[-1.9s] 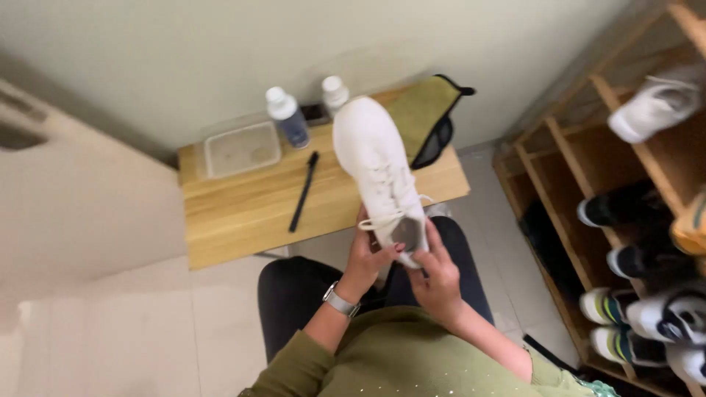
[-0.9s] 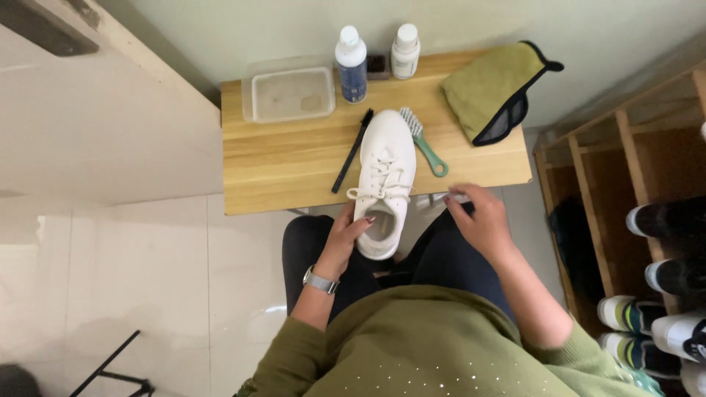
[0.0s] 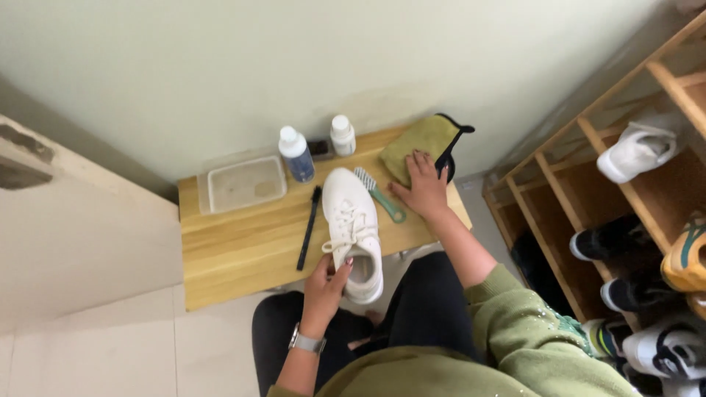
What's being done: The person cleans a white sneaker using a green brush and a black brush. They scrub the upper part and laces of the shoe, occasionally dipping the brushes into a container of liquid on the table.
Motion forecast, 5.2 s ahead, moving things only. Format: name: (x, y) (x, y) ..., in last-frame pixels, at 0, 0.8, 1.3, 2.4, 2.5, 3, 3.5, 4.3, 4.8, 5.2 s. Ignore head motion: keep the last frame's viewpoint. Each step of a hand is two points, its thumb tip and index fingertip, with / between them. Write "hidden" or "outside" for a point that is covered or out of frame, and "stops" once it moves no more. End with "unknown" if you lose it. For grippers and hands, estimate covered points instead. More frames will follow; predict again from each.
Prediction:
white sneaker: (353, 233) (356, 227) (356, 227) (356, 227) (356, 227) (350, 225) (363, 225) (356, 224) (352, 229) (358, 218)
green brush with white bristles: (378, 195) (381, 193) (382, 191) (396, 197) (399, 192) (421, 187) (379, 222) (382, 172) (365, 197) (327, 213)
thin black brush: (309, 228) (306, 227) (285, 231) (238, 247) stops
left hand: (351, 261)/(340, 252) (308, 250)/(302, 245) (273, 258)/(272, 250) (383, 309)/(338, 261) (398, 303)/(355, 265) (354, 290)/(307, 256) (335, 284)/(328, 251) (330, 247)/(327, 241) (329, 247)/(328, 222) (331, 267)/(333, 233)
right hand: (393, 184)/(407, 157) (392, 220)/(393, 198) (395, 207)/(391, 199) (411, 213)/(410, 210) (415, 212)/(414, 211) (433, 201)/(418, 200) (364, 254)/(383, 238) (379, 218)/(390, 209) (360, 253)/(370, 243) (324, 267)/(335, 254)

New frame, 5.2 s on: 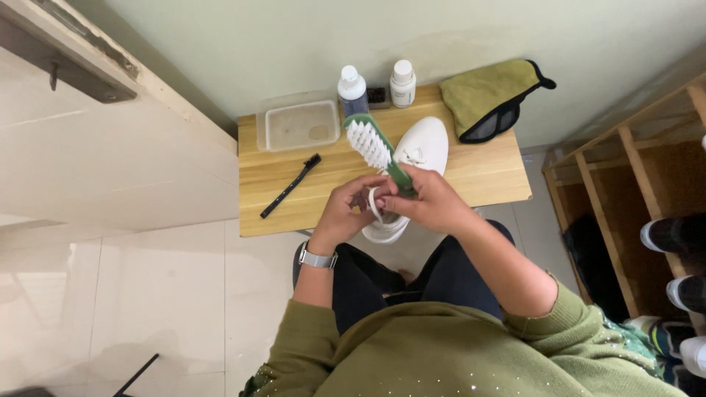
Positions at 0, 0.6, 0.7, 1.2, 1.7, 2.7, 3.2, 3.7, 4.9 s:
green brush with white bristles: (383, 158) (489, 119) (491, 127) (443, 204) (444, 208) (406, 162) (431, 146) (424, 158) (434, 195)
left hand: (379, 213)/(385, 180) (373, 204)/(379, 209) (373, 210)/(385, 211) (380, 176)/(379, 172) (378, 201)/(387, 202) (372, 218)/(379, 205) (393, 223)/(400, 213) (382, 207)/(382, 199) (398, 194)/(403, 175)
right hand: (374, 209)/(387, 198) (452, 174)/(469, 160) (456, 180)/(471, 166) (402, 235)/(424, 227) (404, 232)/(429, 225) (393, 204)/(404, 198) (417, 187)/(436, 185) (420, 176)/(432, 182) (403, 226)/(425, 224)

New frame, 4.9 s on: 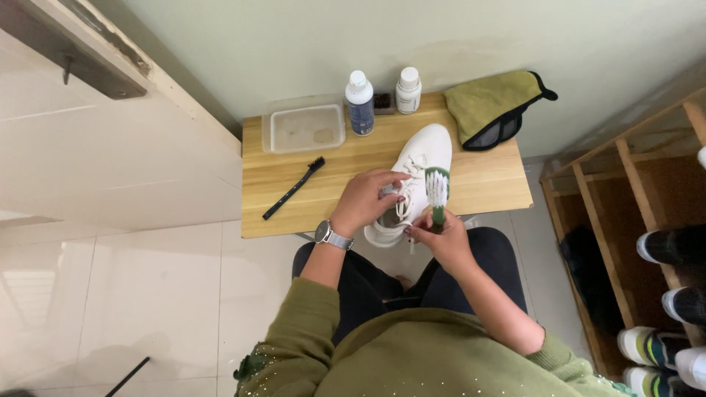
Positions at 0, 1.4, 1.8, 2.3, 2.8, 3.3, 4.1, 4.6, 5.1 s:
white sneaker: (411, 181) (412, 173) (412, 172) (410, 170) (407, 172) (406, 180) (412, 178) (398, 178) (395, 178)
green brush with white bristles: (437, 200) (409, 168) (404, 181) (392, 172) (387, 193) (449, 152) (482, 159) (444, 125) (325, 130)
left hand: (401, 198)/(407, 180) (393, 218)/(391, 181) (394, 218)/(391, 189) (391, 205)/(388, 189) (389, 208)/(388, 193) (389, 206)/(387, 181) (401, 232)/(382, 226) (389, 239)/(359, 195) (387, 237)/(367, 192)
right hand: (405, 230)/(427, 228) (400, 196)/(417, 192) (406, 193)/(420, 193) (401, 200)/(416, 194) (407, 184)/(415, 183) (424, 184)/(438, 180) (491, 171)/(464, 177) (447, 153)/(443, 152) (344, 138)/(356, 140)

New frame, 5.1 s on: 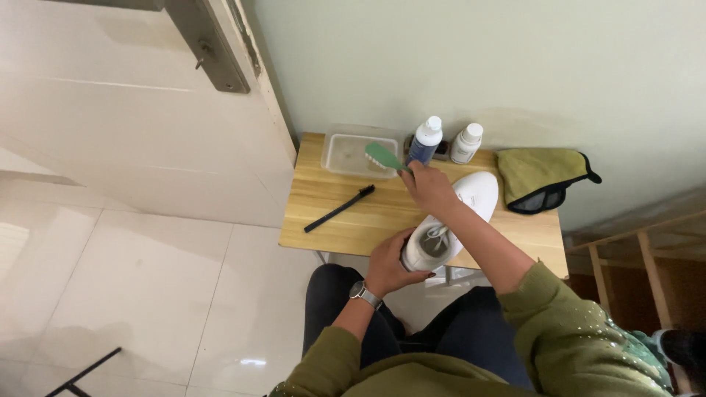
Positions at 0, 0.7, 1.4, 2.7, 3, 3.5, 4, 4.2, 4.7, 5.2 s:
green brush with white bristles: (392, 161) (439, 98) (573, 90) (431, 179) (433, 177) (424, 173) stops
thin black brush: (340, 208) (340, 208) (340, 208) (340, 208) (340, 208) (340, 208) (372, 215) (368, 215) (396, 177) (426, 172)
blue bottle with white cap: (425, 142) (426, 146) (519, 141) (499, 140) stops
right hand: (403, 173)/(411, 177) (431, 130)/(448, 122) (535, 126)/(557, 131) (437, 193)/(445, 191) (446, 177)/(451, 176) (379, 194)/(365, 183) (358, 214)/(364, 215) (361, 214)/(362, 215) (390, 175)/(386, 146) (410, 175)/(418, 180)

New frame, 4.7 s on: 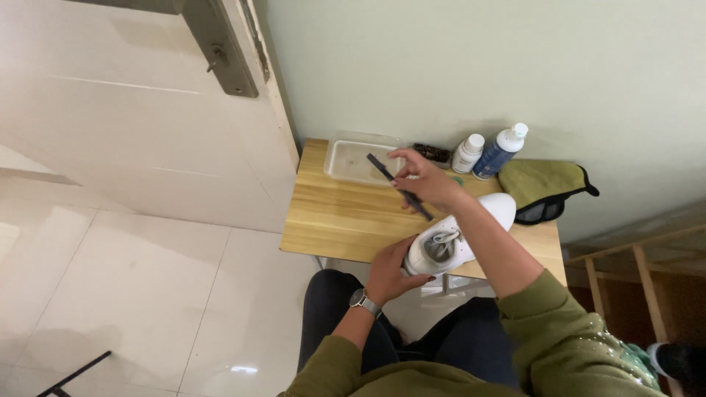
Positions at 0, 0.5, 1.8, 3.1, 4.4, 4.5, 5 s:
thin black brush: (399, 186) (428, 182) (408, 179) (420, 175) (429, 166) (448, 159) (545, 270)
left hand: (434, 277)/(419, 233) (436, 277)/(420, 234) (434, 279)/(420, 235) (436, 277)/(421, 233) (448, 287)/(422, 229) (447, 285)/(407, 223) (436, 271)/(402, 222)
right hand: (393, 184)/(390, 155) (413, 184)/(421, 189) (421, 184)/(410, 177) (438, 189)/(425, 175) (450, 188)/(441, 172) (467, 189)/(462, 172) (549, 290)/(548, 278)

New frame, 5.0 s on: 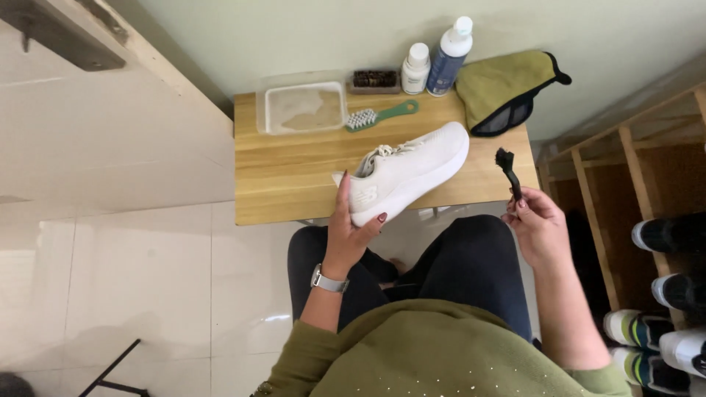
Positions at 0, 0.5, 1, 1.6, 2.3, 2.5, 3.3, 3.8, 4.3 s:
thin black brush: (513, 182) (506, 178) (511, 186) (524, 184) (469, 191) (438, 201) (444, 196) (464, 180) (484, 172)
left hand: (386, 215)/(343, 170) (392, 232)/(336, 180) (383, 211)/(350, 174) (388, 207)/(358, 169) (391, 212)/(364, 175) (388, 211)/(360, 176) (393, 211)/(367, 174) stops
right hand: (518, 202)/(517, 190) (517, 186)/(518, 184) (519, 190)/(519, 190) (530, 190)/(532, 189) (476, 189)/(484, 191) (444, 199)/(453, 200) (451, 198)/(453, 198) (475, 183)/(474, 186) (494, 173)/(497, 176)

